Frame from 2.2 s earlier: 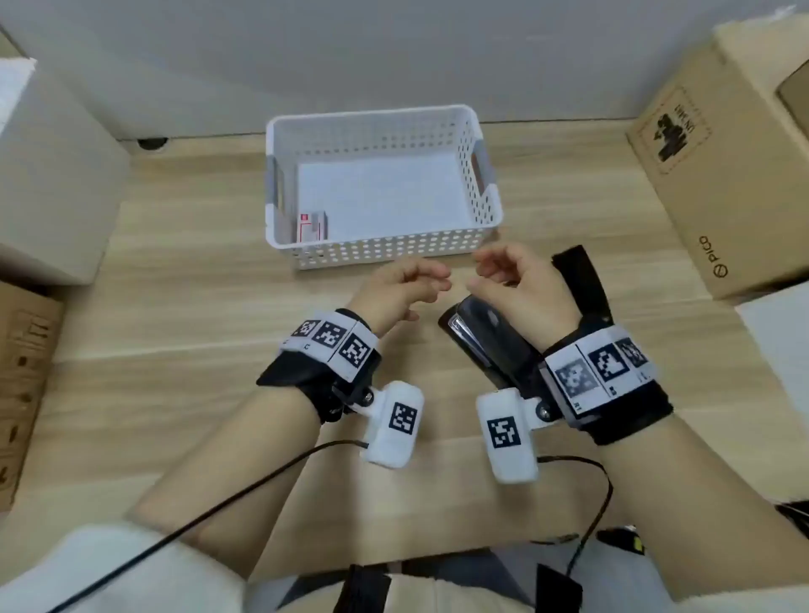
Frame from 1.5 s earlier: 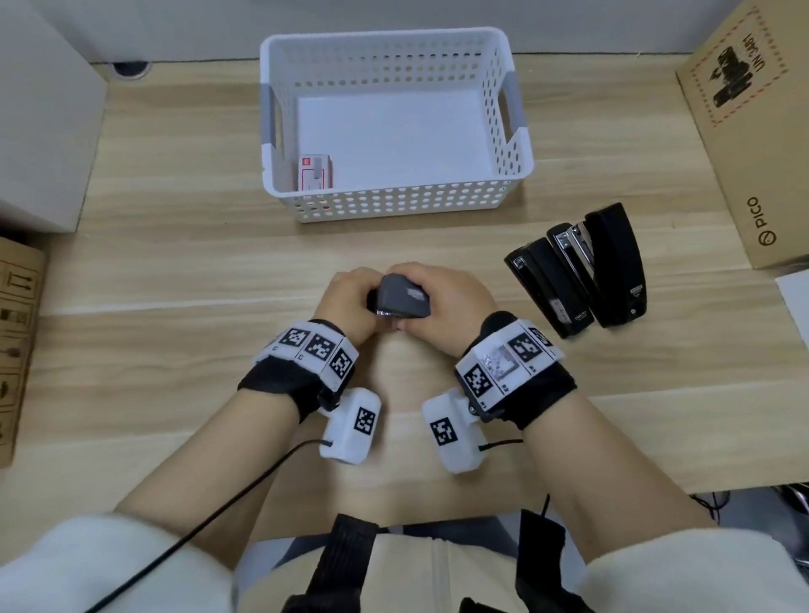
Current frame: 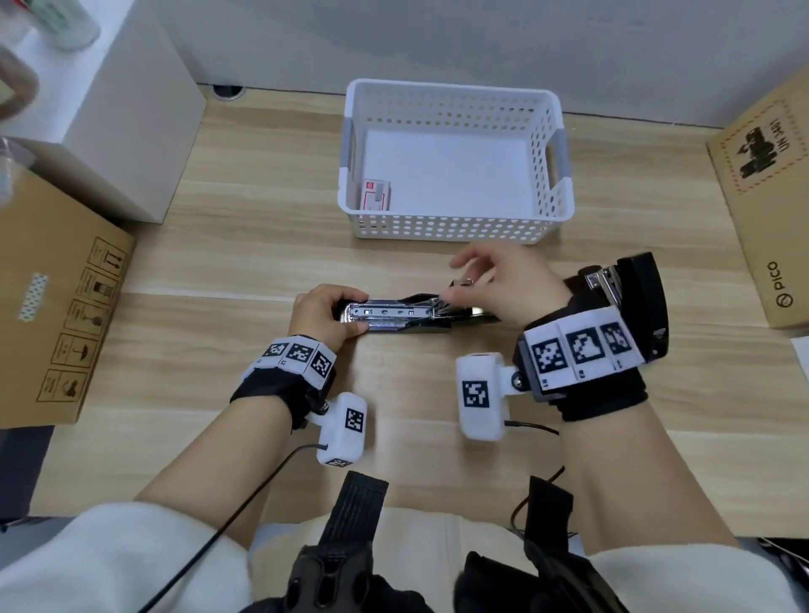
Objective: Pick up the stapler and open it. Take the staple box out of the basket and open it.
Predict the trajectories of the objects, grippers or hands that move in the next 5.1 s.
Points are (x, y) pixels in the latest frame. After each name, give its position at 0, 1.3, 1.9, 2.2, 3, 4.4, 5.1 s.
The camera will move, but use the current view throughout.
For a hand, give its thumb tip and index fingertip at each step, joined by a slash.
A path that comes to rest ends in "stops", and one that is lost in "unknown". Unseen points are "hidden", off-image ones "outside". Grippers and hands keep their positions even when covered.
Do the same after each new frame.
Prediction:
gray stapler: (423, 315) (429, 292) (430, 318) (427, 326) (429, 329) (386, 283) (386, 283)
red and white staple box: (374, 195) hidden (379, 193) (355, 205) (373, 241) (333, 251) (333, 257)
left hand: (366, 328)/(370, 297) (378, 183)/(386, 189) (379, 194)/(372, 168) (342, 194)/(327, 176) (359, 229)/(350, 212) (317, 285)/(318, 246) (324, 287)/(324, 257)
right hand: (438, 291)/(447, 266) (443, 286)/(434, 283) (458, 305)/(447, 305) (462, 313)/(446, 310) (446, 323)/(441, 305) (385, 261)/(377, 267) (393, 272)/(394, 282)

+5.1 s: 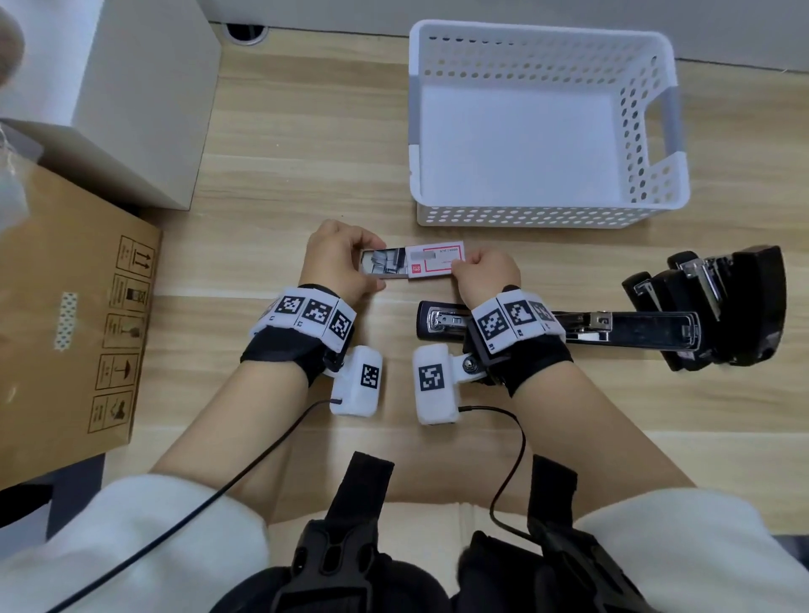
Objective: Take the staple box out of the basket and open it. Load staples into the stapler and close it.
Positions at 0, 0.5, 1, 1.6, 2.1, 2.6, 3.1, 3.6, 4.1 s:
gray stapler: (562, 326) (562, 326) (562, 326) (573, 367) (595, 368) (591, 369) (569, 361) stops
red and white staple box: (415, 260) (426, 264) (447, 279) (485, 314) stops
short strip of staples: hidden hidden hidden (409, 246) (398, 255) (416, 264) (453, 309) (453, 313) hidden
left hand: (384, 282)/(383, 246) (399, 264)/(390, 248) (405, 254)/(394, 252) (405, 253)/(404, 251) (396, 257)/(390, 253) (407, 264)/(420, 255) (450, 309)/(455, 291) (447, 316)/(455, 297) (442, 316)/(441, 283)
right hand: (462, 263)/(471, 280) (462, 258)/(473, 239) (511, 242)/(502, 220) (570, 329)/(539, 299) (559, 321)/(547, 307) stops

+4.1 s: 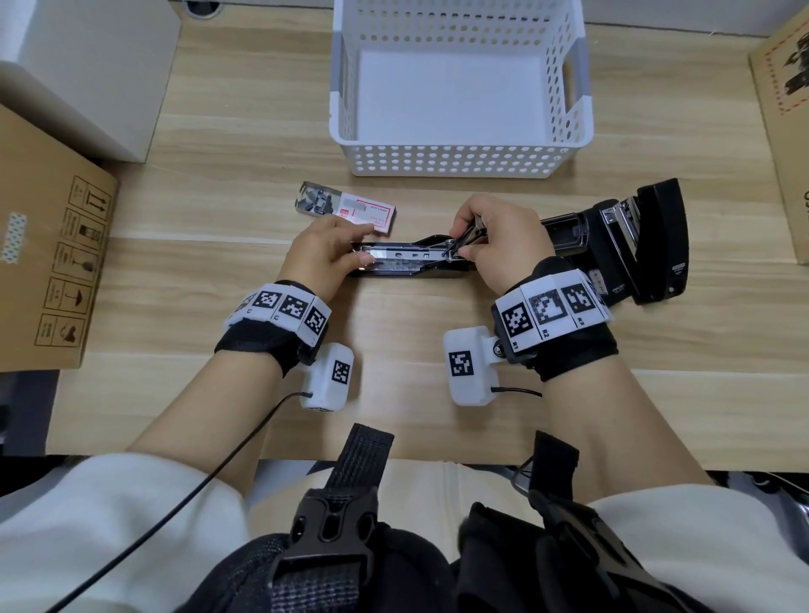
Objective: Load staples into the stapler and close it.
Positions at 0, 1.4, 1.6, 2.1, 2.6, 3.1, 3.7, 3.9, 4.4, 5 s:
gray stapler: (434, 257) (428, 248) (427, 249) (427, 251) (435, 255) (440, 260) (449, 264) (447, 262) (440, 262) (426, 259)
short strip of staples: hidden hidden hidden hidden (357, 196) (384, 229) (397, 253) (397, 253) hidden hidden
left hand: (368, 254)/(369, 225) (311, 204)/(312, 200) (309, 207)/(314, 201) (319, 185)/(322, 184) (355, 196)/(364, 188) (384, 232)/(393, 212) (395, 260)/(405, 240) (395, 259)/(404, 240) (396, 274)/(406, 240) (368, 246)/(369, 236)

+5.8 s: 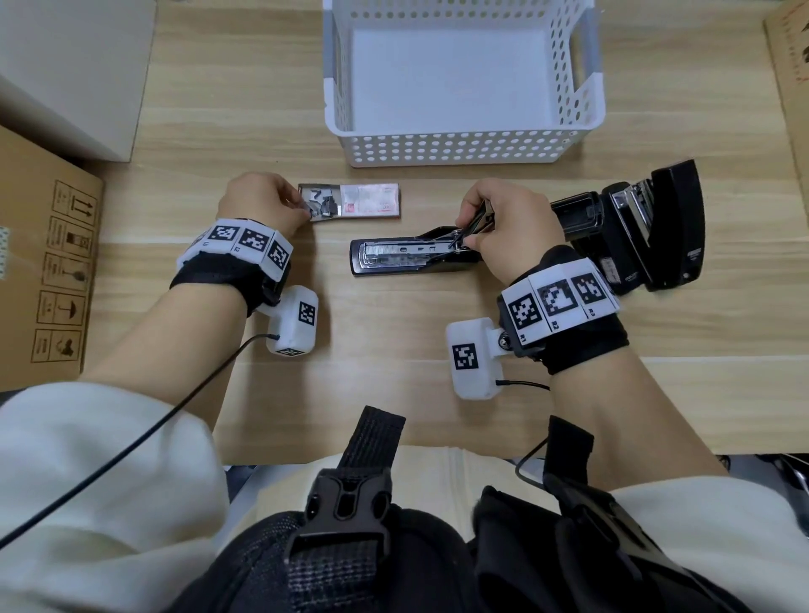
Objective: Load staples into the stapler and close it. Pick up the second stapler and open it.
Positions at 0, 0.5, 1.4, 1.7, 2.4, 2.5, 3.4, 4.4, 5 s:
gray stapler: (439, 250) (438, 249) (446, 250) (445, 250) (442, 249) (443, 249) (428, 247) (232, 257) (192, 244)
left hand: (307, 209)/(305, 203) (297, 193)/(301, 193) (424, 256)/(419, 239) (424, 257)/(417, 240) (400, 262)/(408, 244) (398, 261)/(405, 243) (380, 268)/(372, 236) (175, 247)/(198, 242) (152, 188)/(129, 142)
right hand: (470, 239)/(458, 222) (469, 237)/(459, 217) (475, 242)/(460, 228) (473, 241)/(459, 229) (474, 242)/(458, 225) (468, 244)/(460, 215) (424, 243)/(421, 182) (253, 317)/(238, 253) (242, 243)/(246, 224)

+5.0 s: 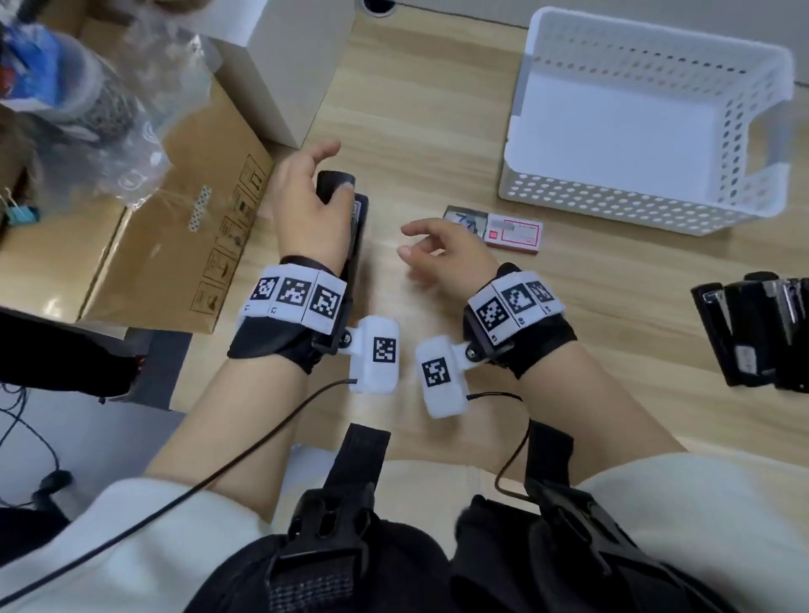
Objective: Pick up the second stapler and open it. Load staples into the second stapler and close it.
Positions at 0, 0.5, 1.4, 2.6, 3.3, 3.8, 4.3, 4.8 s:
gray stapler: (349, 240) (334, 232) stops
small black stapler: (731, 336) (720, 309) (561, 293) (548, 293) (555, 298) stops
left hand: (344, 186)/(338, 143) (640, 290)/(680, 261) (568, 306)/(558, 275) (502, 294)/(503, 263) (459, 206)/(465, 199) (474, 231)/(475, 214) (468, 231)/(470, 223) (478, 221)/(472, 225)
right hand: (397, 250)/(399, 232) (734, 321)/(753, 283) (580, 305)/(550, 266) (623, 289)/(608, 279) (547, 297)/(546, 276) stops

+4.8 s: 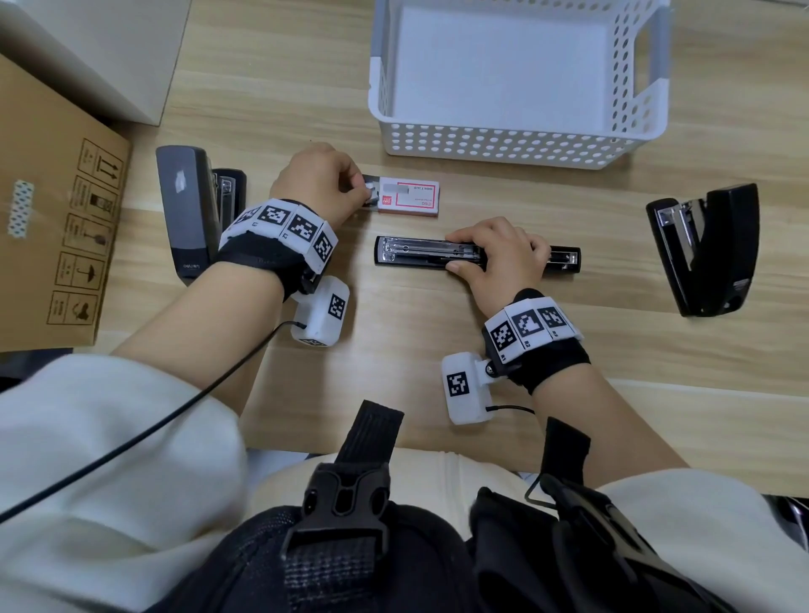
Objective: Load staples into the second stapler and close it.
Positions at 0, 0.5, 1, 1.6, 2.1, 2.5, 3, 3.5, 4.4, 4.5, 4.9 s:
short strip of staples: hidden (375, 178) (383, 194) (386, 207) (385, 219) (384, 216) (387, 225) (377, 217) (405, 244) stops
left hand: (365, 184)/(361, 189) (370, 179)/(389, 163) (396, 205)/(400, 179) (398, 214)/(400, 189) (393, 230)/(394, 199) (390, 227)/(390, 202) (398, 236)/(398, 209) (384, 222)/(392, 202) (410, 252)/(410, 221) stops

